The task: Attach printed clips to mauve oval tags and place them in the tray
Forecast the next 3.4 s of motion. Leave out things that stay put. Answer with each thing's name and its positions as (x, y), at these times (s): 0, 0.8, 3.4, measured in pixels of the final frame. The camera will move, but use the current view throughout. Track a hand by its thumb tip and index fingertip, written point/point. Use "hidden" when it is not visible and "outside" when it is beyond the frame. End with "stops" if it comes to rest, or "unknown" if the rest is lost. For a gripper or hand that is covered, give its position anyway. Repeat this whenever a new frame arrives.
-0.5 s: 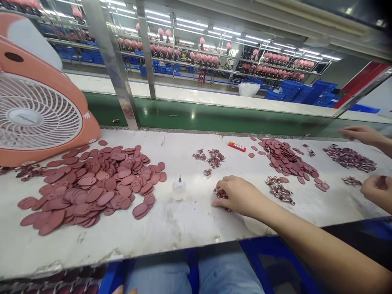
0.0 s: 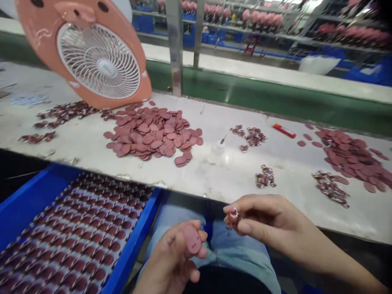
mauve oval tag: (192, 239) (196, 257) (194, 270)
small bunch of printed clips: (232, 219) (205, 252) outside
left hand: (187, 231)/(198, 229) (190, 246)/(202, 260) (196, 278)/(205, 269)
right hand: (235, 219)/(226, 216) (212, 262)/(200, 261) (218, 293)/(201, 290)

